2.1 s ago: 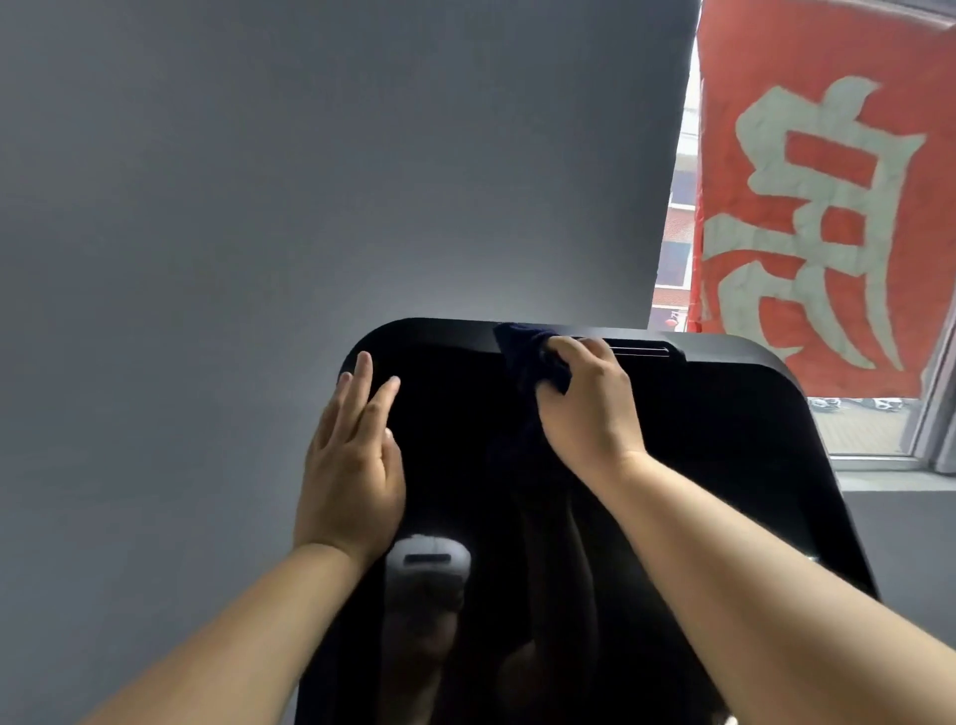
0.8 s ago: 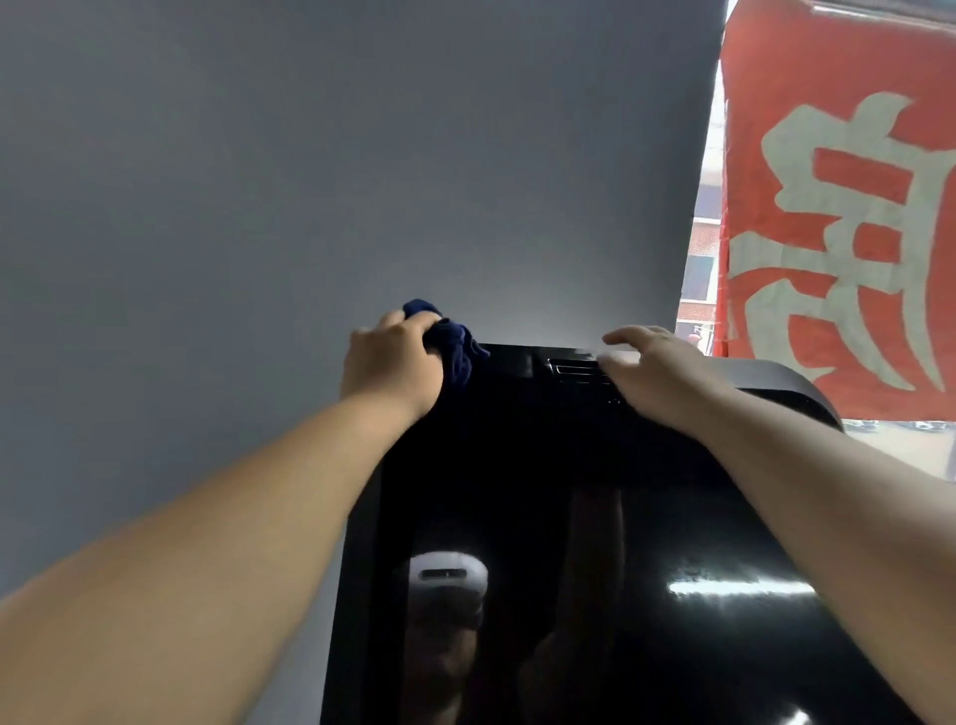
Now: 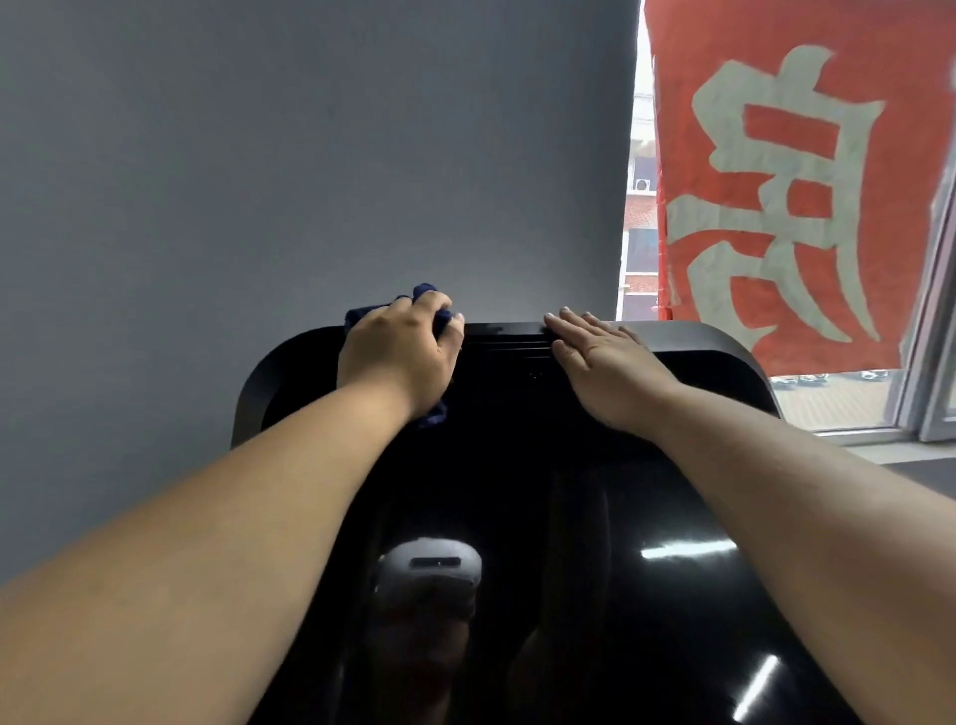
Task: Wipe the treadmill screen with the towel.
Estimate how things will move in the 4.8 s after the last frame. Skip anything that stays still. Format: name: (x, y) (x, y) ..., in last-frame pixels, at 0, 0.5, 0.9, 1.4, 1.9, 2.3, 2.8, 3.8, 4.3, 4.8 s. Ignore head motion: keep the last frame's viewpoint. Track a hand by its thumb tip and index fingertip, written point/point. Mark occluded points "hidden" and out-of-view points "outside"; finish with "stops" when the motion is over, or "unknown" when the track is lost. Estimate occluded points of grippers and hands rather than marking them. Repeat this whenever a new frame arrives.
dark blue towel: (423, 314) (555, 306) (499, 301) (631, 304) (790, 339) (671, 352) (764, 405) (790, 486) (779, 475) (800, 524)
left hand: (456, 312)/(446, 299) (597, 319)/(576, 312) (526, 314)/(509, 307) (664, 305)/(628, 297) (798, 348)/(792, 312) (654, 328)/(651, 310) (694, 367)/(698, 335) (733, 526)/(709, 450) (738, 577)/(719, 495) (789, 676)/(749, 569)
right hand: (556, 338)/(542, 307) (678, 334)/(654, 319) (719, 336)/(699, 309) (769, 351)/(744, 332) (815, 347)/(808, 321) (689, 310)/(672, 283) (779, 408)/(770, 378) (822, 498)/(794, 461) (804, 489)/(785, 449) (827, 545)/(807, 495)

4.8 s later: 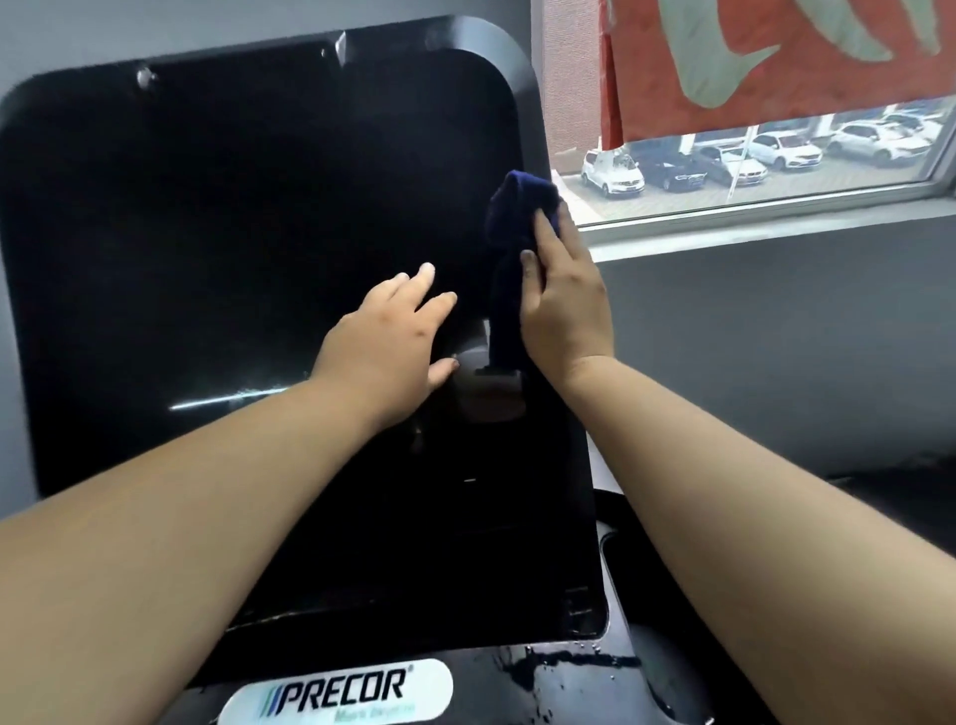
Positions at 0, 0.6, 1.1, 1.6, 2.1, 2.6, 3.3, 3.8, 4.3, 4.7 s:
dark blue towel: (515, 239) (535, 358) (548, 456) (611, 556) (533, 555) (478, 578) (544, 566) (532, 555) (565, 548) (449, 576)
left hand: (458, 357)/(452, 280) (462, 448)/(481, 380) (431, 491)/(461, 435) (404, 521)/(434, 474) (396, 536)/(434, 476) (366, 552)/(411, 491) (315, 585)/(362, 524) (334, 600)/(376, 549) (353, 612)/(377, 554) (357, 649)/(378, 568)
right hand: (527, 254)/(537, 212) (547, 398)/(553, 340) (565, 479)/(579, 420) (641, 568)/(687, 513) (515, 591)/(549, 542) (491, 582)/(524, 539) (544, 573)/(574, 542) (521, 549)/(562, 531) (550, 561)/(598, 537) (441, 606)/(437, 589)

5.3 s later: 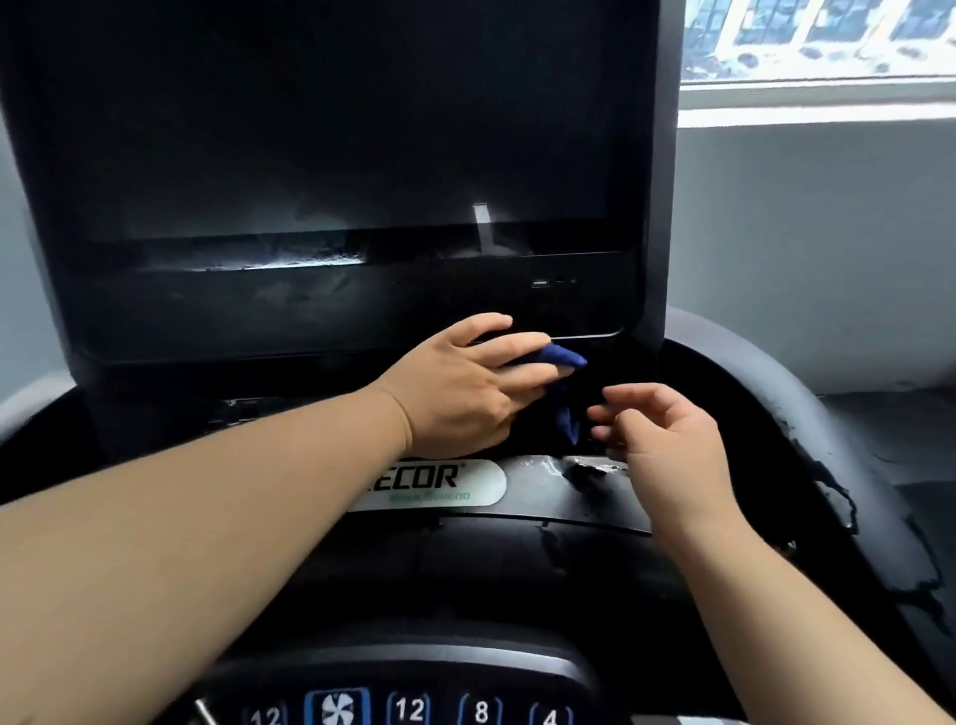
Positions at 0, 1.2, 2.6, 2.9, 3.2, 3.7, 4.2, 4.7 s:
dark blue towel: (550, 366) (449, 359) (244, 383) (300, 371) (132, 385) (26, 273) (18, 264) outside
left hand: (512, 409)/(531, 393) (402, 379)/(430, 389) (187, 400)/(245, 392) (255, 398)/(307, 386) (81, 406)/(159, 397) (65, 307)/(31, 253) (61, 298)/(36, 238) (8, 105)/outside
right hand: (624, 424)/(604, 398) (456, 402)/(439, 400) (426, 366)/(419, 351) (367, 365)/(351, 355) (308, 362)/(291, 349) (152, 295)/(124, 280) (152, 218)/(138, 168) outside

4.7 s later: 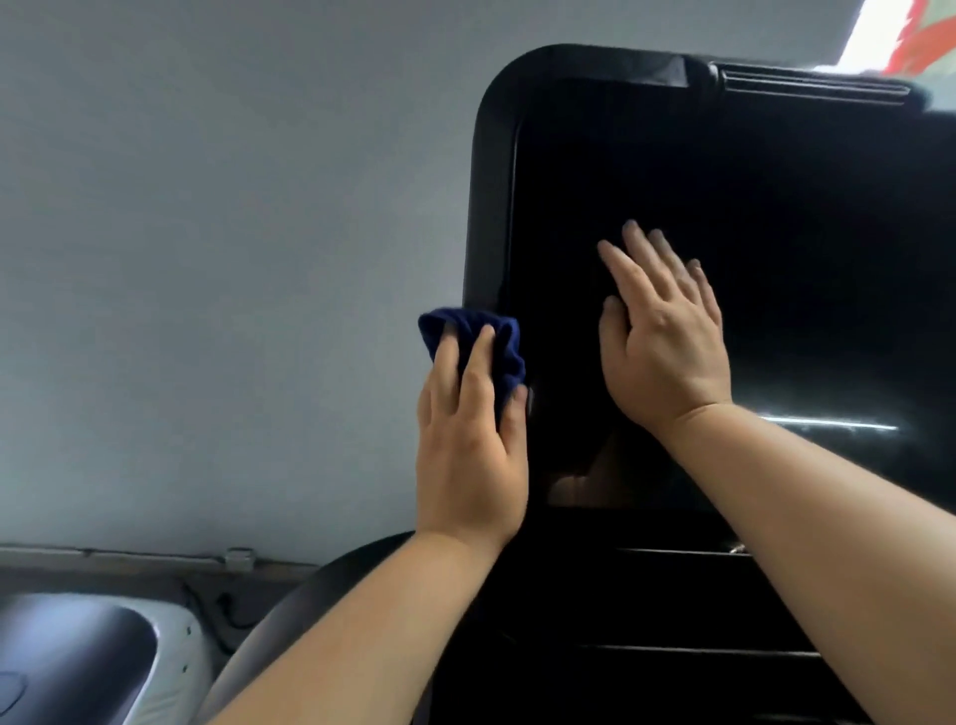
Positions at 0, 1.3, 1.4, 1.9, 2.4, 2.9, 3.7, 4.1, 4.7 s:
dark blue towel: (472, 347) (516, 62) (503, 104) (629, 38) (512, 71) (465, 377) (644, 547) (881, 648) outside
left hand: (521, 387)/(490, 325) (552, 92)/(531, 42) (539, 137)/(508, 79) (646, 48)/(644, 33) (549, 101)/(526, 51) (507, 409)/(465, 331) (615, 334)/(659, 330) outside/(793, 419) outside
right hand: (614, 296)/(609, 241) (623, 218)/(623, 194) (630, 211)/(633, 181) (638, 214)/(632, 185) (638, 217)/(633, 187) (616, 294)/(593, 284) (750, 500)/(741, 494) outside outside

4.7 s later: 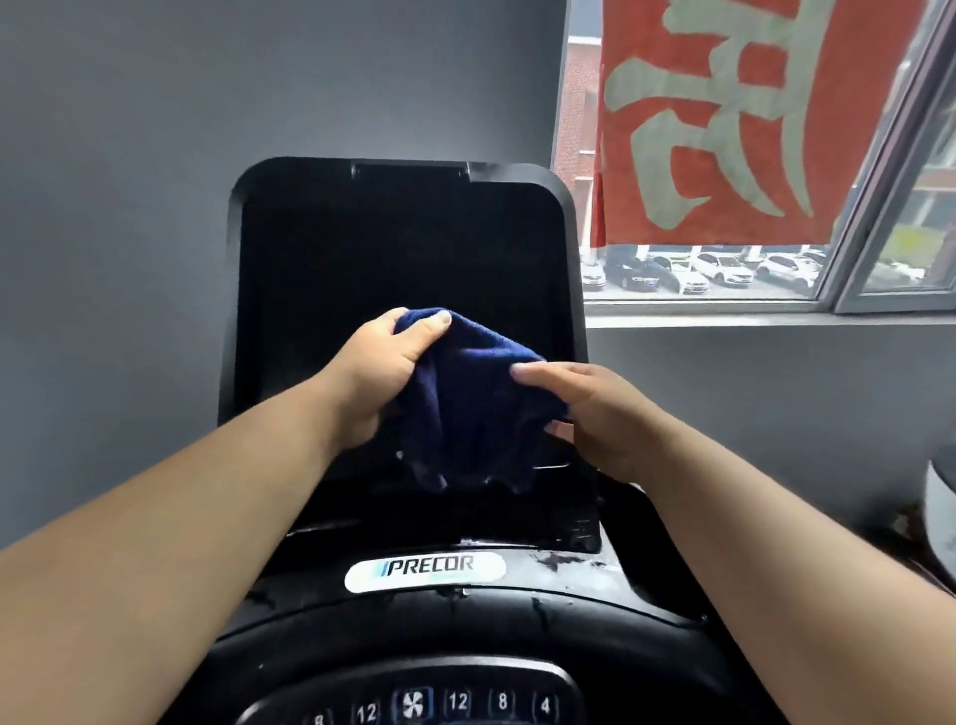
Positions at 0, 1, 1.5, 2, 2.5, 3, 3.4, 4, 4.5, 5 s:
dark blue towel: (471, 396) (501, 142) (469, 165) (457, 165) (466, 167) (493, 168) (514, 170) (562, 189) (579, 223) (579, 245)
left hand: (453, 325)/(456, 329) (438, 164)/(444, 141) (453, 169)/(438, 154) (453, 169)/(440, 155) (453, 170)/(440, 153) (453, 167)/(440, 152) (467, 177)/(460, 163) (526, 210)/(518, 190) (558, 223)/(545, 202) (581, 241)/(573, 204)
right hand: (507, 372)/(498, 383) (497, 149)/(489, 138) (476, 141)/(486, 164) (458, 148)/(460, 165) (464, 148)/(472, 167) (464, 152)/(470, 167) (512, 154)/(512, 173) (560, 176)/(545, 172) (577, 208)/(566, 195) (578, 231)/(565, 223)

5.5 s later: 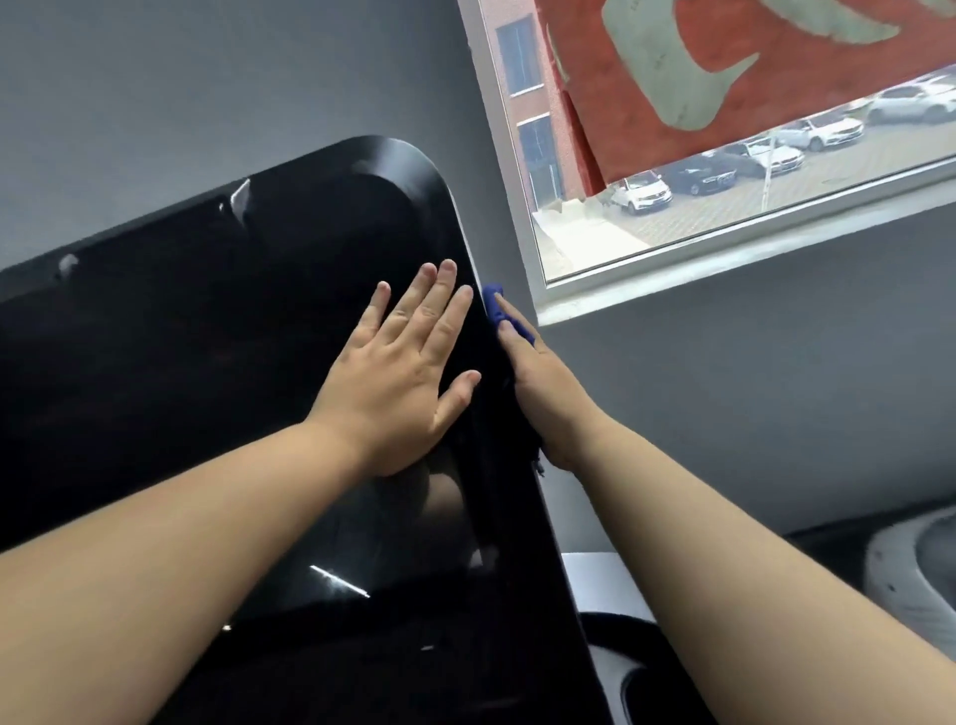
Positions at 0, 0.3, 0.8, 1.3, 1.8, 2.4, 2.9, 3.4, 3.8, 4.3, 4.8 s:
dark blue towel: (505, 326) (540, 441) (554, 492) (557, 500) (550, 491) (556, 512) (605, 665) (610, 696) outside outside outside
left hand: (473, 372)/(455, 284) (476, 410)/(465, 329) (502, 464)/(490, 376) (512, 503)/(496, 407) (515, 506)/(500, 405) (515, 499)/(496, 401) (522, 580)/(515, 491) (518, 607)/(522, 519) (518, 675)/(539, 573) outside outside
right hand: (494, 323)/(480, 296) (536, 445)/(522, 407) (546, 509)/(535, 461) (552, 506)/(539, 469) (557, 493)/(533, 448) (556, 499)/(533, 471) (592, 644)/(570, 600) (610, 689)/(585, 629) outside outside outside

